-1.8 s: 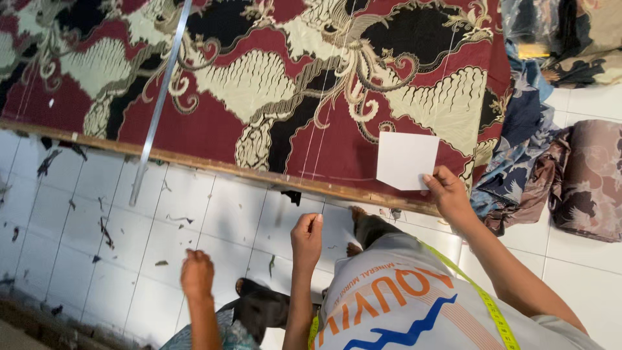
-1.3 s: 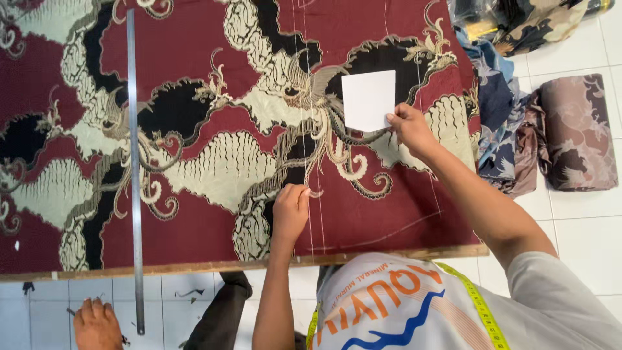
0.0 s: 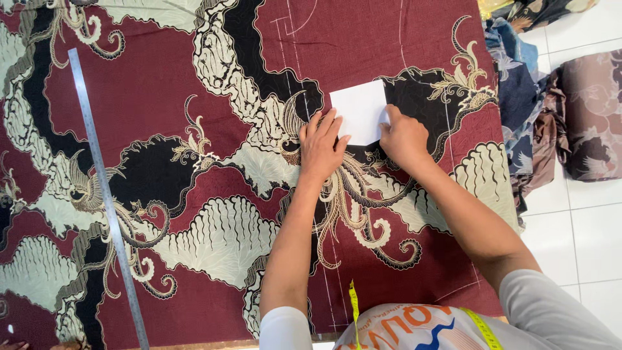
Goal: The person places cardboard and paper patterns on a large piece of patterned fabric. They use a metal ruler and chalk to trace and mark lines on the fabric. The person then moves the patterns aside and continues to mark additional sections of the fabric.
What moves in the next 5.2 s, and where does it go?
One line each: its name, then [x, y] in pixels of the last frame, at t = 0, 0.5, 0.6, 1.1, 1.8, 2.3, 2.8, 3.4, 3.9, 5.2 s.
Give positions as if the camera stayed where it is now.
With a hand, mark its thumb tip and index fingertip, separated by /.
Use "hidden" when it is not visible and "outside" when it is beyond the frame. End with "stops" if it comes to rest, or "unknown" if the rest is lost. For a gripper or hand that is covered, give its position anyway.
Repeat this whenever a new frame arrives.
white tailor's chalk: hidden hidden hidden [383, 119] [384, 120] [421, 106] [357, 81] [336, 90] [338, 96] [388, 81]
left hand: [348, 137]/[339, 118] [345, 144]/[350, 116] [349, 138]/[352, 112] [376, 134]/[366, 111] [379, 132]/[365, 109] [379, 134]/[369, 109] [380, 131]/[363, 103] [382, 131]/[361, 101] [383, 130]/[361, 97] [381, 134]/[374, 91]
right hand: [383, 127]/[388, 111] [383, 127]/[388, 119] [382, 127]/[388, 119] [383, 126]/[388, 117] [385, 127]/[386, 113] [417, 87]/[416, 85] [357, 83]/[358, 76] [348, 95]/[331, 79] [354, 99]/[338, 85] [389, 84]/[390, 69]

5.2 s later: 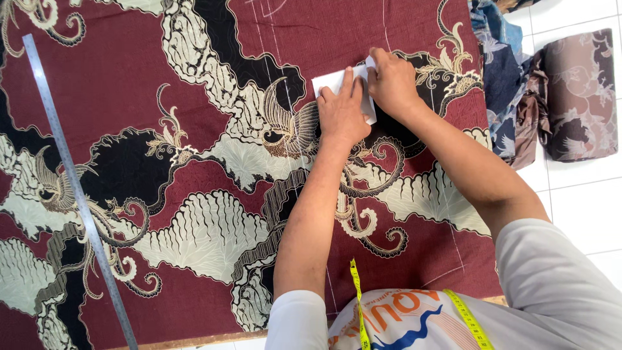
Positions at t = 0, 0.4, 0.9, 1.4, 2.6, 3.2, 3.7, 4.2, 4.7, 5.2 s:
white tailor's chalk: [370, 64] [358, 69] [340, 76] [317, 75] [399, 102] [348, 118] [341, 123] [335, 129] hidden hidden
left hand: [364, 121]/[357, 75] [366, 121]/[356, 75] [362, 117]/[351, 82] [367, 119]/[347, 84] [364, 117]/[355, 82] [350, 86]/[353, 73] [362, 71]/[356, 58] [360, 82]/[350, 68] [330, 113]/[346, 83] [332, 117]/[346, 95]
right hand: [371, 68]/[373, 52] [381, 129]/[379, 115] [342, 83]/[341, 62] [320, 77]/[315, 61] [400, 105]/[406, 89] [346, 122]/[350, 110] [330, 112]/[333, 113] [338, 138]/[336, 124] [346, 139]/[332, 130] [371, 136]/[358, 127]

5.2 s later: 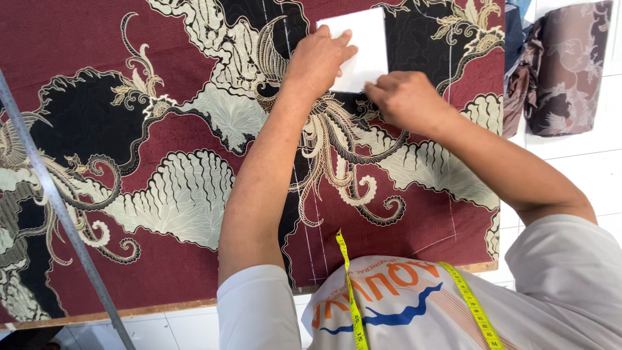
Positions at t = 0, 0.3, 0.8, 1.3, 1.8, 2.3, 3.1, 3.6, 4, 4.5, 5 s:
white pocket-shaped cardboard pattern: [356, 51] [356, 49] [354, 48] [359, 74] [378, 195] [377, 196] [304, 289] [244, 346] [220, 341] [198, 320] [207, 297]
long metal ruler: [43, 177] [43, 177] [43, 177] [43, 177] [43, 177] [43, 177] [43, 177] [43, 177] [43, 177] [59, 162] [67, 138]
white tailor's chalk: hidden hidden hidden [463, 102] [443, 174] [427, 230] hidden hidden hidden hidden hidden
left hand: [335, 72]/[352, 46] [346, 86]/[353, 48] [349, 89]/[354, 47] [359, 104]/[360, 72] [368, 210]/[351, 188] [363, 205]/[342, 193] [302, 305]/[305, 299] outside outside outside/[131, 346] [115, 330]/[105, 326]
right hand: [381, 96]/[367, 85] [403, 91]/[382, 81] [385, 96]/[367, 83] [471, 106]/[469, 98] [425, 200]/[428, 198] [416, 217]/[407, 204] [330, 303]/[324, 287] outside/[258, 334] [248, 346]/[236, 330] [229, 324]/[217, 304] [230, 316]/[232, 291]

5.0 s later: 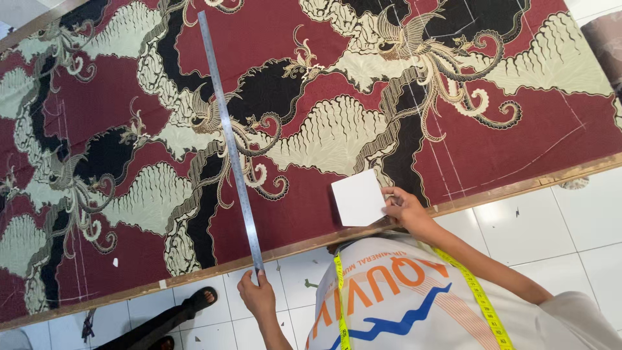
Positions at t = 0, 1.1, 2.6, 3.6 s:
white pocket-shaped cardboard pattern: [359, 198] [336, 200] [328, 198] [337, 204]
long metal ruler: [229, 136] [237, 137] [251, 148] [233, 134]
left hand: [261, 272]/[250, 272] [251, 264]/[261, 276] [259, 244]/[268, 255] [264, 241]/[271, 249]
right hand: [383, 211]/[379, 194] [360, 211]/[357, 195] [353, 208]/[349, 193] [358, 216]/[354, 201]

